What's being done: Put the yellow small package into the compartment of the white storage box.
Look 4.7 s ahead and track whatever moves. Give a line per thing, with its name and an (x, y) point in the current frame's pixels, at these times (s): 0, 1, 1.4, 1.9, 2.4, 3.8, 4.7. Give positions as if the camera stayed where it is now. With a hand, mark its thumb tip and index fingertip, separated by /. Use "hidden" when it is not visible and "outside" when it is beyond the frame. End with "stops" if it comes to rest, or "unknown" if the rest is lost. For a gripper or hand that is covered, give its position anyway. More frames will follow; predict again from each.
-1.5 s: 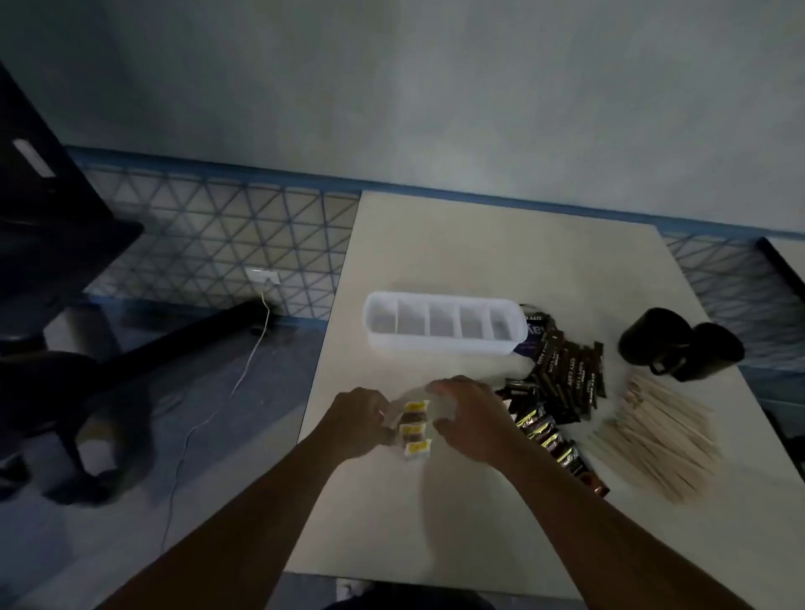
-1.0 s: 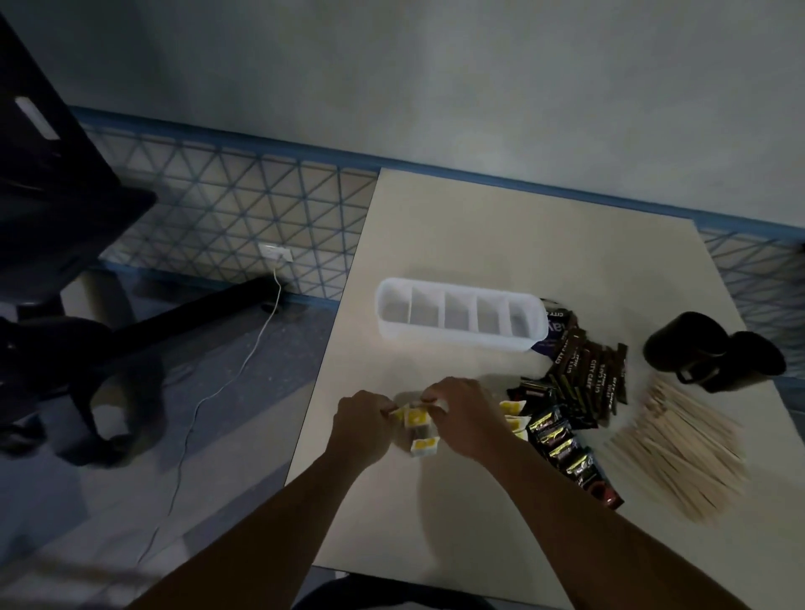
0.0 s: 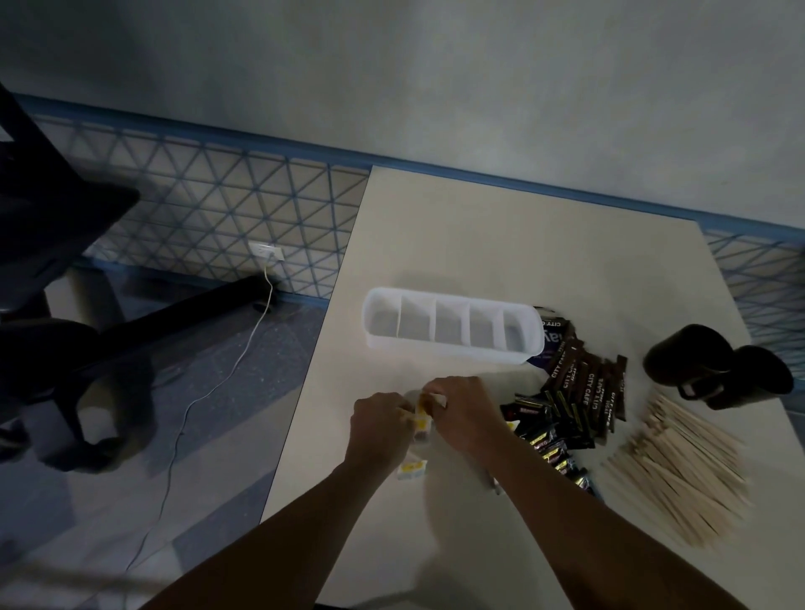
yellow-label tea bag: (391, 382) (381, 304) (392, 305) (391, 317) (390, 312) stops
yellow-label tea bag: (423, 421) (423, 305) (415, 308) (411, 318) (410, 310) (415, 316) (415, 316)
yellow-label tea bag: (413, 468) (413, 468) (413, 468) (413, 468) (413, 468) (414, 465) (474, 450)
left hand: (418, 411)/(407, 416) (367, 297)/(376, 290) (382, 298)/(393, 299) (377, 304)/(389, 302) (381, 301)/(391, 289) (433, 501)/(420, 458) (486, 456)/(481, 442)
right hand: (432, 398)/(421, 397) (429, 304)/(421, 296) (423, 313)/(410, 304) (425, 313)/(415, 311) (423, 306)/(413, 295) (520, 453)/(518, 438) (506, 478)/(504, 463)

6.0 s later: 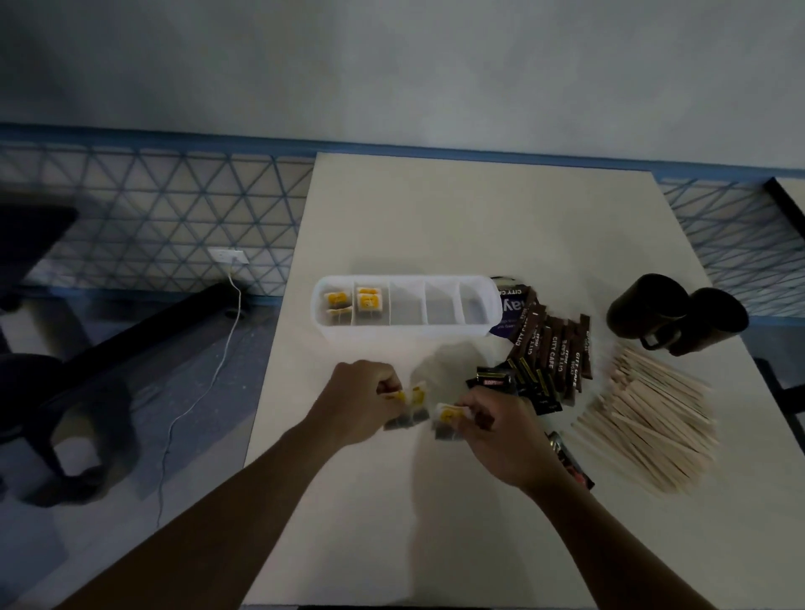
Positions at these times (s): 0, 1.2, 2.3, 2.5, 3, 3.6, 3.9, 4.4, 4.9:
yellow-label tea bag: (396, 406) (340, 301) (298, 281) (303, 283) (332, 296) (334, 291) (309, 287) (331, 290) (335, 304)
yellow-label tea bag: (418, 401) (344, 299) (308, 275) (320, 279) (343, 294) (345, 289) (341, 295) hidden hidden
yellow-label tea bag: (448, 420) (370, 302) hidden hidden (372, 315) stops
left hand: (405, 400)/(400, 400) (320, 296)/(328, 293) (290, 274)/(287, 276) (302, 275)/(301, 275) (321, 293)/(329, 289) (318, 288)/(325, 286) (311, 282)/(309, 281) (329, 286)/(330, 284) (321, 304)/(332, 300)
right hand: (451, 414)/(454, 411) (381, 304)/(376, 300) (337, 305)/(339, 297) (343, 287)/(340, 286) (353, 278)/(339, 284) (350, 295)/(342, 287) (337, 298)/(343, 295) (351, 286)/(351, 293) (389, 280)/(381, 288)

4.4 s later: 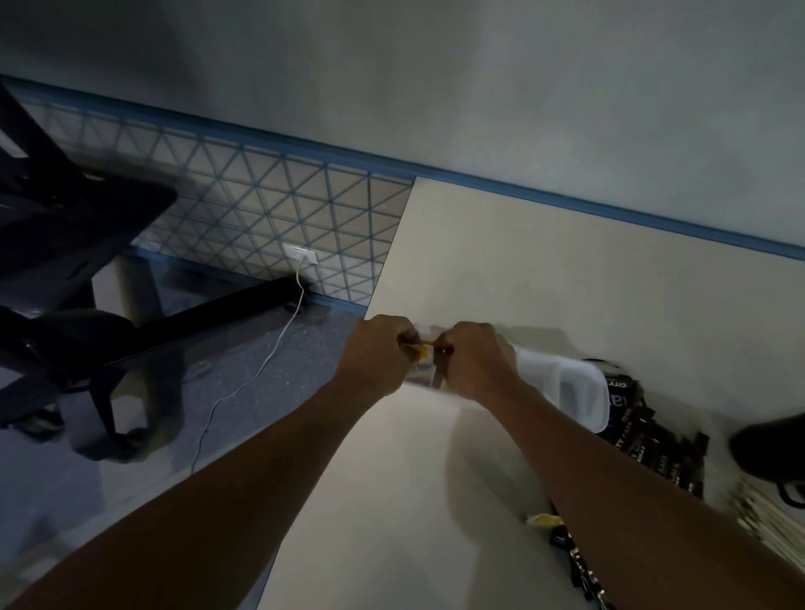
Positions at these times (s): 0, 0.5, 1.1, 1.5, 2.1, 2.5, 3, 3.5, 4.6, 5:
yellow-label tea bag: (419, 352) (418, 366) (408, 341) (391, 331) (417, 358) (423, 376) (415, 382) stops
yellow-label tea bag: (545, 521) (545, 521) (545, 521) (545, 521) (545, 521) (545, 521) (545, 521) (545, 521) (487, 393) (472, 373)
left hand: (417, 348)/(419, 345) (403, 363)/(416, 361) (409, 335)/(409, 335) (395, 326)/(393, 327) (411, 348)/(416, 347) (406, 357)/(412, 352) (402, 366)/(419, 356) (497, 450)/(501, 446) (452, 375)/(456, 372) (448, 368)/(449, 366)
right hand: (440, 350)/(437, 355) (485, 355)/(474, 362) (430, 373)/(430, 360) (419, 364)/(426, 362) (443, 345)/(431, 345) (430, 361)/(429, 363) (457, 360)/(451, 363) (545, 508)/(547, 483) (491, 387)/(493, 390) (475, 370)/(475, 371)

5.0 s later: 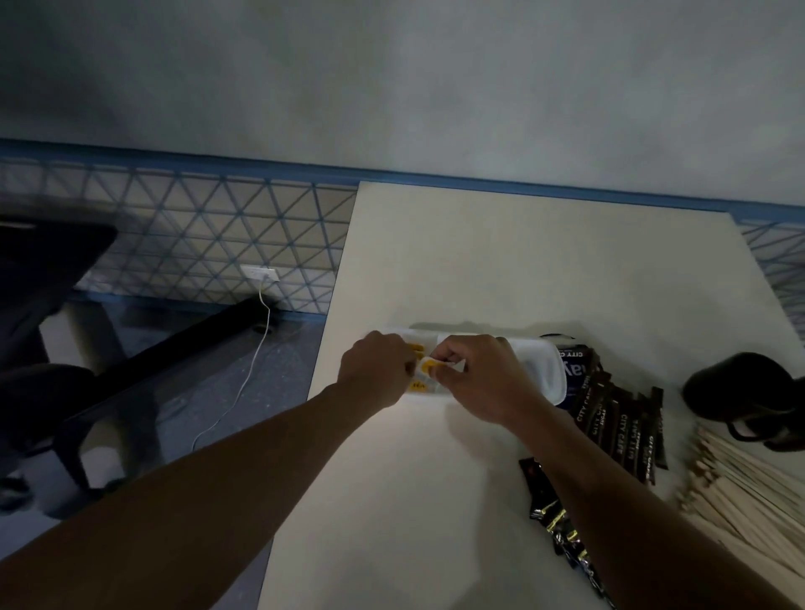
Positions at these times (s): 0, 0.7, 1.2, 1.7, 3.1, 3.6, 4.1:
yellow-label tea bag: (431, 367) (415, 380) (415, 380) hidden hidden hidden hidden
left hand: (408, 366)/(410, 363) (410, 362)/(419, 356) (390, 357)/(401, 356) (355, 349)/(351, 340) (355, 362)/(348, 355) (347, 347)/(341, 345) (408, 360)/(412, 363)
right hand: (432, 364)/(433, 364) (417, 381)/(410, 377) (425, 382)/(429, 389) (395, 360)/(390, 362) (396, 361)/(379, 342) (418, 346)/(408, 331) (490, 383)/(483, 374)

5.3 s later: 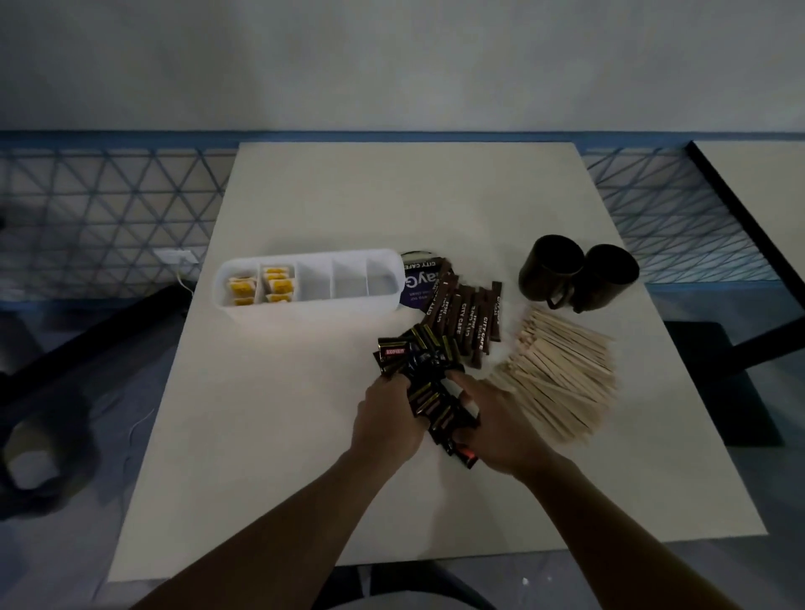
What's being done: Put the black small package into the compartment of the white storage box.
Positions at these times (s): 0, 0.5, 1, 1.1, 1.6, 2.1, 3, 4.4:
stack of black coffee sachets: (434, 400) (441, 406) (429, 359) (423, 348) (344, 317) (299, 309) (300, 258) (305, 279)
left hand: (431, 414)/(420, 386) (433, 405)/(435, 395) (419, 362)/(413, 343) (412, 351)/(410, 337) (327, 324)/(345, 327) (292, 312)/(294, 330) (273, 253)/(265, 251) (285, 308)/(269, 251)
right hand: (448, 421)/(446, 367) (444, 430)/(438, 384) (440, 366)/(433, 346) (429, 348)/(425, 336) (366, 320)/(355, 327) (311, 324)/(300, 339) (307, 257)/(309, 262) (317, 269)/(305, 263)

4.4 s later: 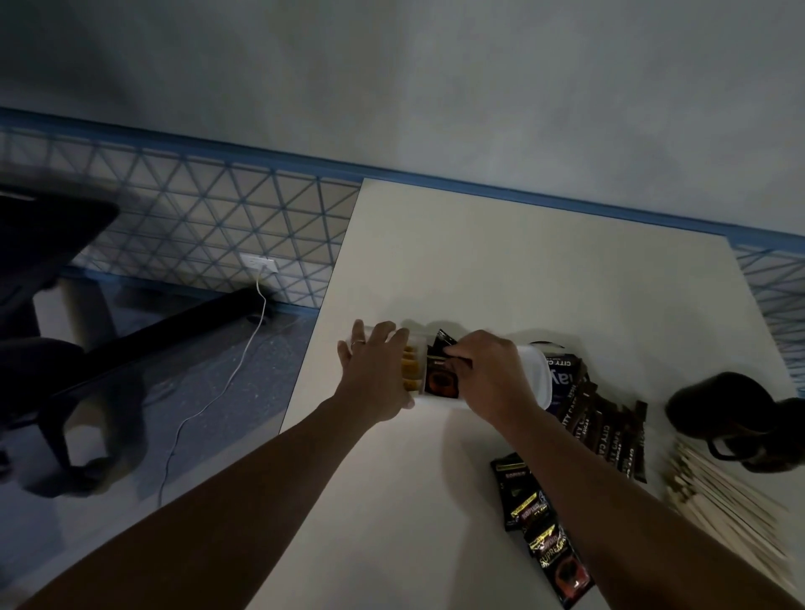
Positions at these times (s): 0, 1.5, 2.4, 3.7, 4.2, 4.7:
bunch of black coffee sachets: (531, 509) (531, 509) (531, 509) (544, 536) (552, 509) (520, 466)
left hand: (415, 399)/(404, 326) (415, 397)/(403, 324) (512, 438)/(504, 406) (521, 524)/(534, 497) (544, 514)/(537, 477) (499, 471)/(501, 462)
right hand: (457, 360)/(444, 350) (450, 371)/(441, 329) (530, 427)/(546, 395) (536, 554)/(551, 528) (540, 532)/(551, 512) (544, 467)/(535, 435)

